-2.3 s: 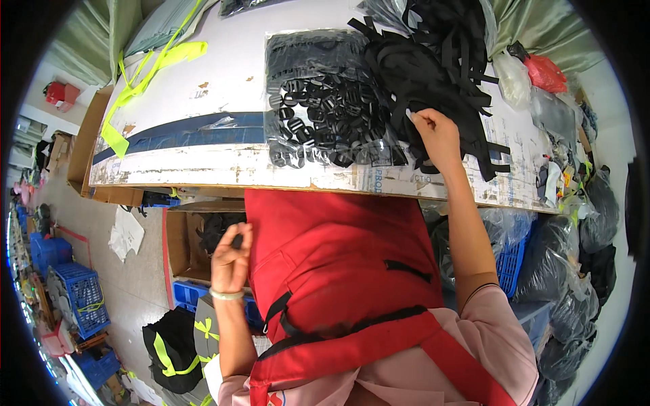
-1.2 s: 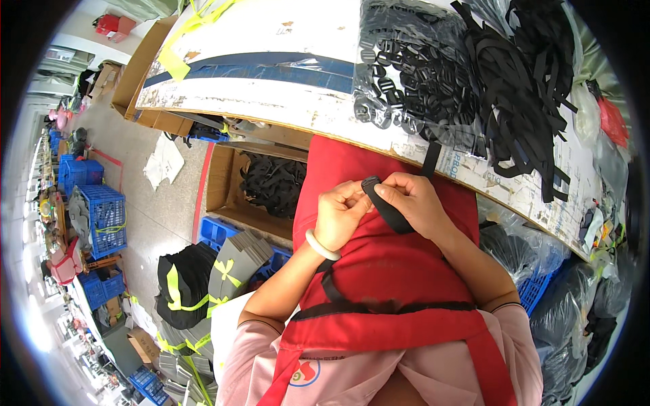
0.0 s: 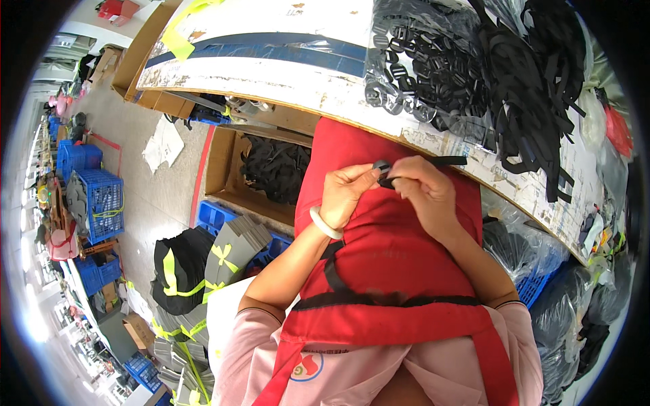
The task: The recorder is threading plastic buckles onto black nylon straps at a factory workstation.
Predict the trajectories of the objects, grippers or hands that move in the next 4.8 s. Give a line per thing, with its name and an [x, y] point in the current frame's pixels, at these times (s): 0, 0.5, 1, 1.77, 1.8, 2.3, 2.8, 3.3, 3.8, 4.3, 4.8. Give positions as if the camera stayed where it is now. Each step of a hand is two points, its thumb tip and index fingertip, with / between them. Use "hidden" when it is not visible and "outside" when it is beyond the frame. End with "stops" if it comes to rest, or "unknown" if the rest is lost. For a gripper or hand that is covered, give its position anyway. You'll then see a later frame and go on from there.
black nylon strap: [398, 175] [388, 184] [274, 163] hidden hidden hidden hidden hidden hidden hidden hidden
black plastic buckle: [381, 168] [383, 173] [247, 193] hidden hidden hidden hidden hidden hidden hidden hidden
handful of black plastic buckles: hidden hidden hidden [430, 69] [430, 69] [428, 71] [416, 159] [412, 189] [402, 190] [427, 192] [422, 195]
black nylon strap: hidden hidden hidden hidden hidden hidden hidden hidden [519, 141] [489, 138] [457, 212]
black plastic buckle: hidden hidden hidden hidden hidden hidden hidden hidden hidden [443, 173] [442, 194]
left hand: [375, 173]/[379, 167] [379, 180]/[382, 169] [249, 195]/[247, 181] [441, 94]/[440, 78] [440, 88]/[438, 74] [439, 58]/[440, 60] [411, 126]/[433, 134] [423, 175]/[430, 165] [414, 170]/[417, 178] [437, 174]/[441, 185] [437, 196]/[439, 197]
right hand: [396, 178]/[393, 172] [396, 170]/[396, 169] [402, 168]/[398, 173] [398, 194]/[397, 191] [397, 193]/[396, 190] [412, 175]/[407, 172] [433, 154]/[430, 155] [443, 171]/[430, 182] [521, 143]/[523, 140] [491, 167]/[496, 168] [452, 179]/[452, 187]

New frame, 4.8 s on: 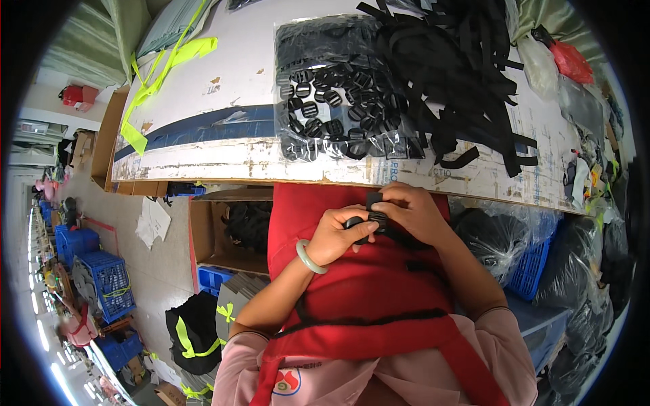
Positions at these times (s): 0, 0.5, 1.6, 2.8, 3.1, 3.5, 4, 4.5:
handful of black plastic buckles: [356, 226] [337, 219] [334, 215] [297, 243] [298, 250] [239, 262] [306, 246] [316, 230]
black nylon strap: [398, 231] [369, 223] [363, 218] [323, 241] [328, 251] [277, 240] hidden hidden
black plastic buckle: [377, 219] [358, 204] [356, 201] [325, 238] [329, 249] [265, 263] hidden hidden
left hand: [372, 223]/[376, 223] [356, 214]/[359, 204] [350, 206]/[353, 200] [318, 245]/[321, 235] [321, 252]/[326, 244] [256, 261]/[258, 252] [329, 255]/[319, 212] [331, 230]/[335, 222]
right hand: [383, 202]/[387, 209] [370, 210]/[368, 217] [369, 213]/[372, 207] [334, 234]/[329, 234] [338, 246]/[333, 247] [325, 216]/[325, 222] [312, 243]/[311, 243] [354, 216]/[350, 221]

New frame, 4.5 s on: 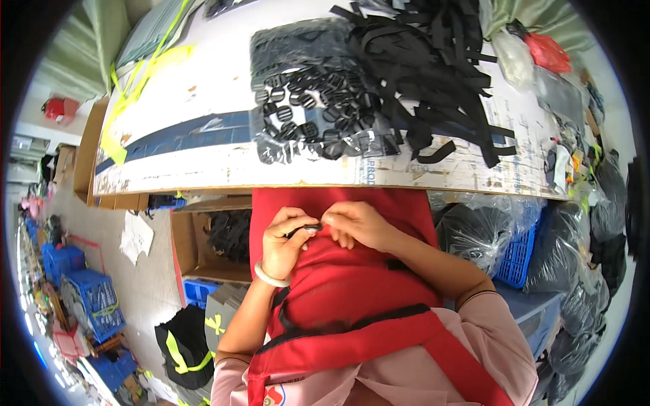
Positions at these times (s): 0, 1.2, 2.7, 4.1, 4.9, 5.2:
handful of black plastic buckles: [296, 232] [319, 258] [306, 246] [184, 275] [299, 247] [303, 239]
black plastic buckle: [314, 227] [327, 233] [318, 218] hidden hidden hidden
black plastic buckle: hidden hidden hidden hidden [319, 233] [311, 223]
left hand: [311, 231]/[315, 224] [319, 234]/[331, 231] [315, 225]/[319, 218] [186, 258]/[189, 250] [309, 236]/[311, 219] [309, 227]/[315, 223]
right hand: [334, 215]/[330, 222] [393, 191]/[386, 199] [331, 221]/[327, 221] [321, 207]/[318, 213] [323, 220]/[323, 237] [358, 201]/[358, 203]

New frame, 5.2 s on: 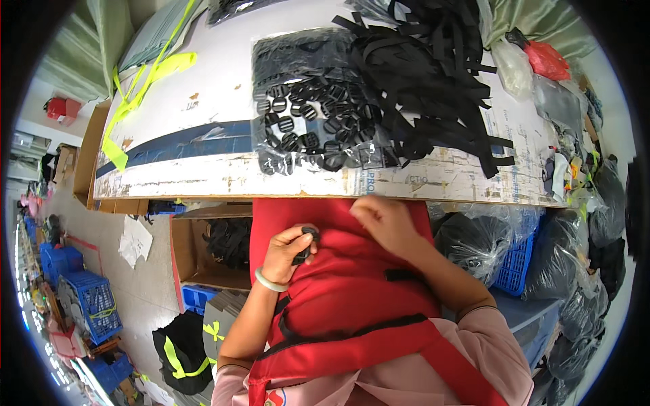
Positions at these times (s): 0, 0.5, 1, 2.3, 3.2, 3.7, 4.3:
handful of black plastic buckles: [303, 250] [313, 254] [323, 257] hidden [310, 243] [305, 241] [296, 255]
black nylon strap: hidden [385, 150] [336, 221] [334, 242] [334, 237] [333, 242] [320, 251]
black plastic buckle: [310, 233] [324, 237] [339, 249] [322, 228] [322, 228] [324, 228] [318, 245]
left hand: [309, 237]/[314, 233] [320, 236]/[331, 241] [335, 249]/[339, 248] [319, 238]/[320, 226] [318, 228]/[324, 226] [321, 230]/[324, 226] [308, 249]/[311, 241]
right hand: [357, 213]/[356, 214] [380, 187]/[388, 179] [346, 223]/[344, 225] [337, 223]/[333, 230] [337, 226]/[335, 224] [337, 239]/[342, 238] [326, 230]/[326, 238]

